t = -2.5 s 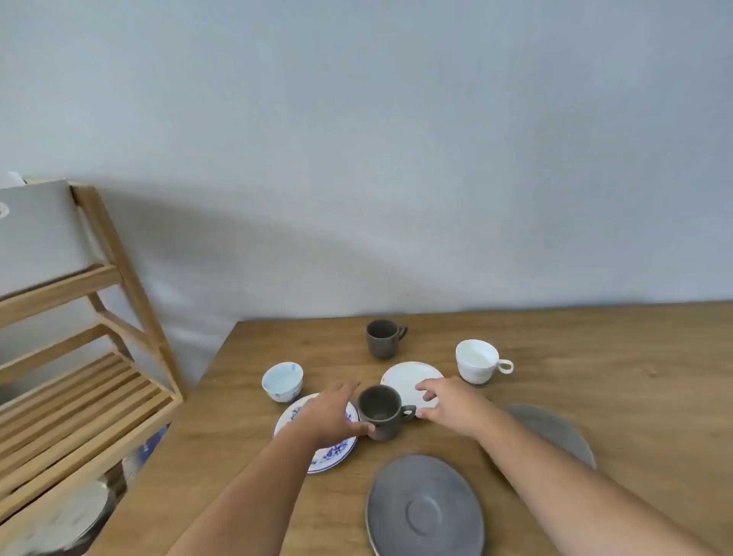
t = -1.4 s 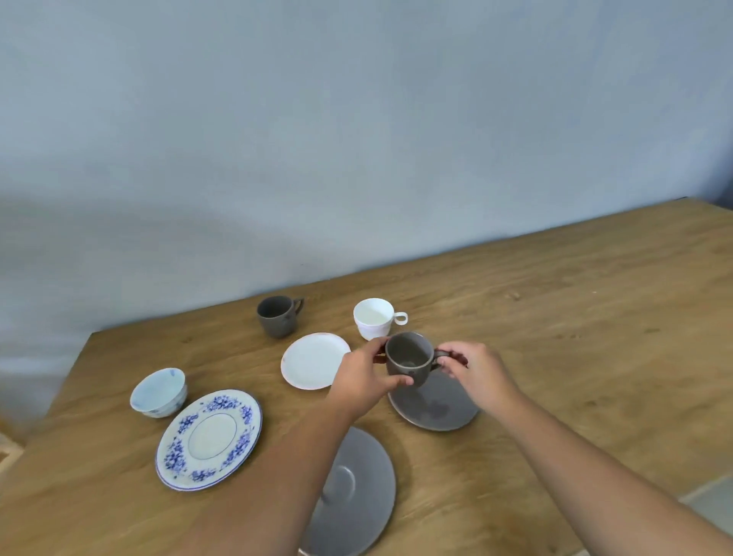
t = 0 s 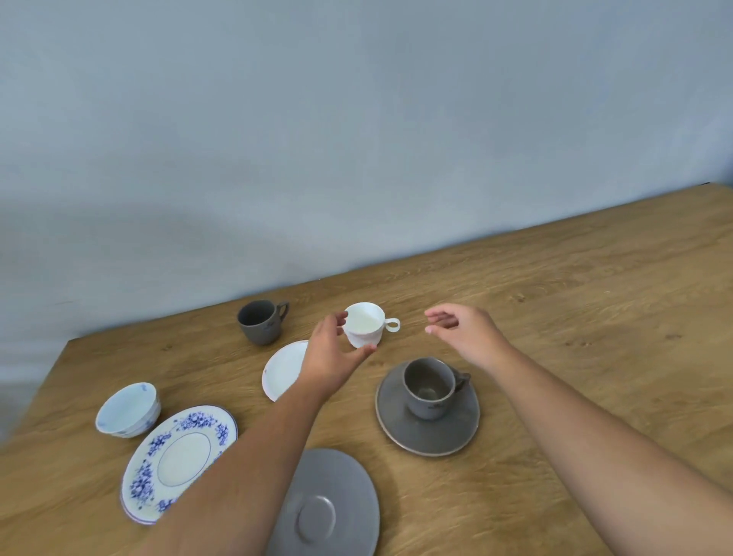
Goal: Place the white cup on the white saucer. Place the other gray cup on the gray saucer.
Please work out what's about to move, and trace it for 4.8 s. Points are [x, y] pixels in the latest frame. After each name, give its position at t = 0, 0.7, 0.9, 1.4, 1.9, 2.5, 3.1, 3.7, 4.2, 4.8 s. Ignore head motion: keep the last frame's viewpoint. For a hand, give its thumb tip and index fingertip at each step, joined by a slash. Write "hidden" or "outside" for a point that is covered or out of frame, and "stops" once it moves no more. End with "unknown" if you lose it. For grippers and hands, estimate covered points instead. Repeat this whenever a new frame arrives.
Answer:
gray cup: [260, 322] [260, 322] [260, 322] [260, 322] [260, 322] [260, 320] [249, 308] [302, 467] [311, 500] [310, 511]
white cup: [364, 324] [355, 315] [324, 317] [291, 356] stops
left hand: [376, 346]/[345, 312] [351, 338]/[338, 306] [324, 338]/[305, 308] [294, 382]/[271, 349] [276, 378]/[249, 347] [260, 332]/[237, 308] [253, 326]/[236, 294] [305, 508]/[279, 444] [309, 552]/[289, 474] [228, 496]/[202, 437]
right hand: [428, 331]/[425, 315] [383, 316]/[379, 315] [354, 315]/[349, 314] [317, 349]/[316, 349] [324, 335]/[320, 327] [288, 315]/[278, 296] [276, 297]/[270, 294] [339, 461]/[328, 452] [348, 500]/[338, 488] [306, 424]/[300, 431]

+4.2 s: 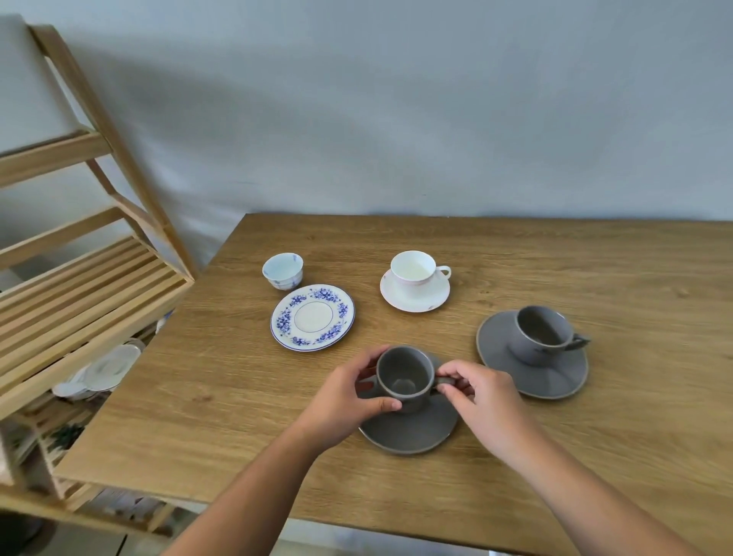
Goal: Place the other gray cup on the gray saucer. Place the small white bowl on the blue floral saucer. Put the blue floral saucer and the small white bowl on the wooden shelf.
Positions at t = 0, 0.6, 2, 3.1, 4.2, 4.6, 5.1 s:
small white bowl: [283, 271] [283, 271] [308, 301] [312, 308] [91, 369] [0, 380] outside
blue floral saucer: [313, 318] [313, 318] [313, 318] [308, 325] [93, 389] outside outside
left hand: [398, 408]/[395, 350] [351, 342]/[339, 296] [301, 322]/[298, 284] [282, 323]/[281, 320] [50, 403]/[51, 399] outside outside
right hand: [439, 387]/[432, 376] [422, 314]/[416, 318] [304, 321]/[310, 280] [342, 312]/[346, 307] [141, 351]/[143, 347] [59, 363]/[59, 361] [24, 326]/[26, 325]

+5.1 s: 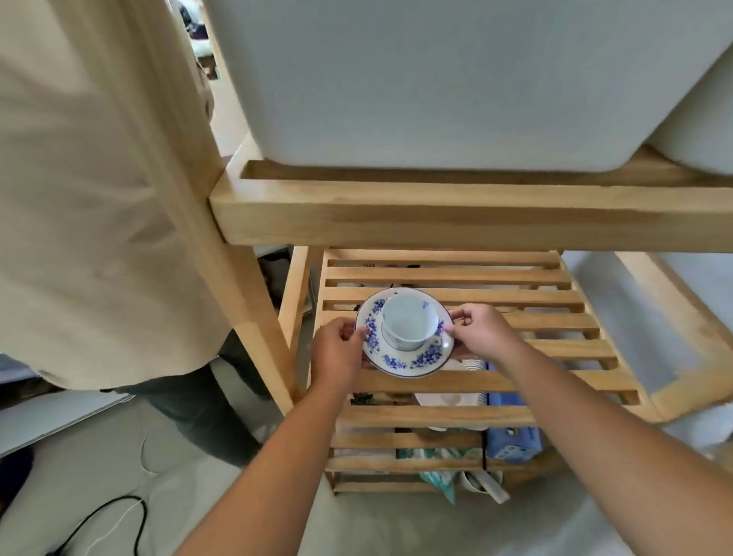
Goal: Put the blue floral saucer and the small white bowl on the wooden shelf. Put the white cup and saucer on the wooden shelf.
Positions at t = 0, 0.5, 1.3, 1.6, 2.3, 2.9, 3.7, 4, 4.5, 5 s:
white cup: hidden hidden hidden hidden hidden hidden outside outside outside [657, 404]
small white bowl: [409, 321] [402, 293] [399, 274] [397, 262] stops
blue floral saucer: [405, 342] [399, 311] [397, 290] [395, 279] stops
white saucer: hidden hidden hidden hidden hidden hidden outside outside outside [629, 428]
left hand: [361, 325]/[361, 323] [364, 296]/[359, 298] [384, 302]/[356, 275] [381, 289]/[356, 263] [495, 364]/[480, 325] unknown
right hand: [445, 328]/[442, 324] [436, 300]/[433, 297] [417, 305]/[435, 274] [414, 293]/[432, 264] [574, 381]/[577, 344] unknown

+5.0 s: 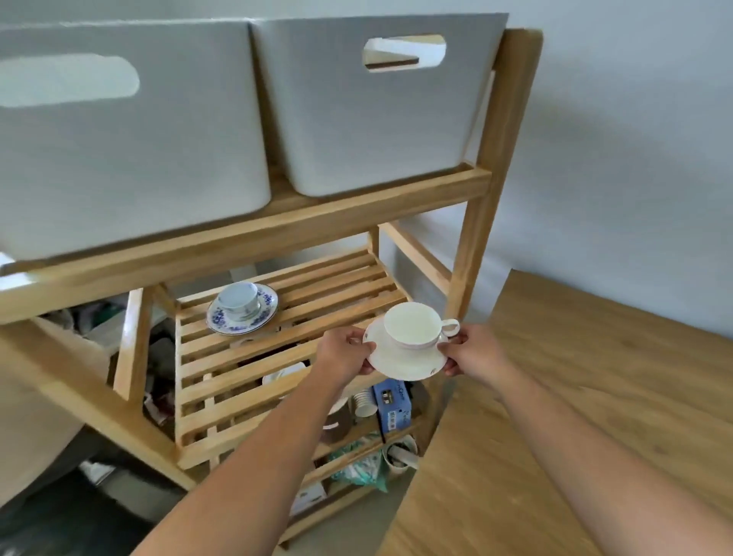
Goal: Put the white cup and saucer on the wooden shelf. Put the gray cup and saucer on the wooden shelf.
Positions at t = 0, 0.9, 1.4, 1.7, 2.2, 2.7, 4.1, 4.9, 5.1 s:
white cup: [412, 330] [341, 296] [339, 290] [339, 290] [341, 291] [340, 282] [331, 270] stops
white saucer: [405, 353] [346, 316] [343, 310] [343, 309] [342, 308] [340, 298] [331, 284] stops
left hand: [368, 343]/[369, 337] [319, 314]/[318, 309] [319, 309]/[317, 306] [319, 308]/[317, 306] [330, 316]/[312, 297] [334, 315]/[317, 295] [490, 364]/[486, 340] outside outside
right hand: [442, 346]/[438, 339] [370, 305]/[369, 302] [373, 278]/[366, 268] [369, 281]/[362, 278] [373, 300]/[377, 281] [361, 307]/[368, 288] [538, 366]/[539, 358] outside outside

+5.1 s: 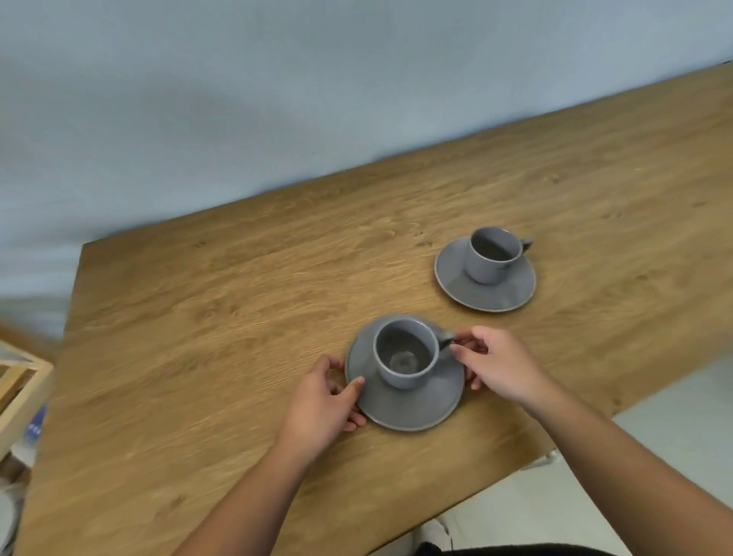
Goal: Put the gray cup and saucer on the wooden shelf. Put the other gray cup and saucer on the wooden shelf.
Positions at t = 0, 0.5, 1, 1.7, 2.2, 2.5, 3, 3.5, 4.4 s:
gray cup: [405, 352] [368, 333] [112, 378] outside outside outside outside stops
gray saucer: [405, 387] [374, 370] [130, 416] outside outside outside outside stops
gray saucer: [484, 281] [484, 281] [484, 281] [484, 281] [484, 281] [484, 281] [484, 281] [484, 281] [464, 305]
left hand: [361, 376]/[353, 366] [318, 360]/[317, 347] [39, 438]/[46, 416] outside outside outside outside [55, 384]/[62, 380] [446, 276]/[436, 268]
right hand: [452, 346]/[447, 341] [416, 331]/[413, 327] [186, 357]/[180, 354] outside outside outside outside [198, 345]/[178, 346] [532, 272]/[531, 264]

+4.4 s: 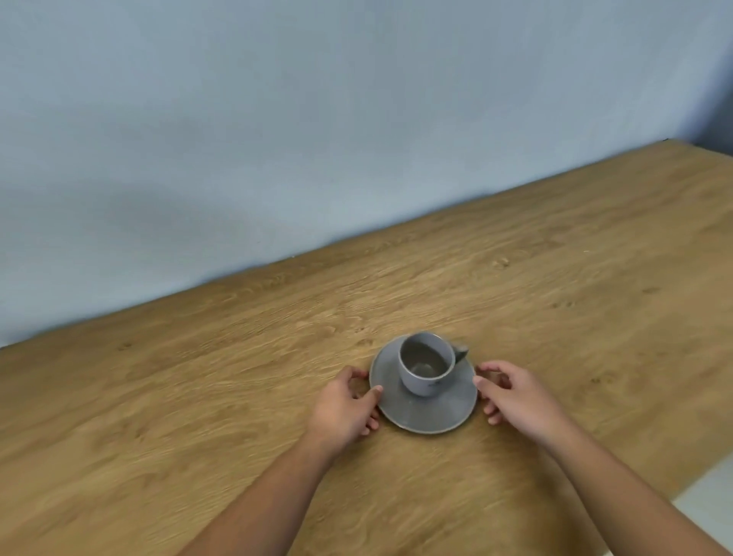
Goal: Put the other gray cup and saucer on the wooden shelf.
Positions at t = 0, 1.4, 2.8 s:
gray cup: [426, 363] outside outside
gray saucer: [424, 395] [75, 496] outside
left hand: [380, 386]/[372, 374] outside outside
right hand: [474, 379]/[474, 368] [14, 490]/[3, 491] outside

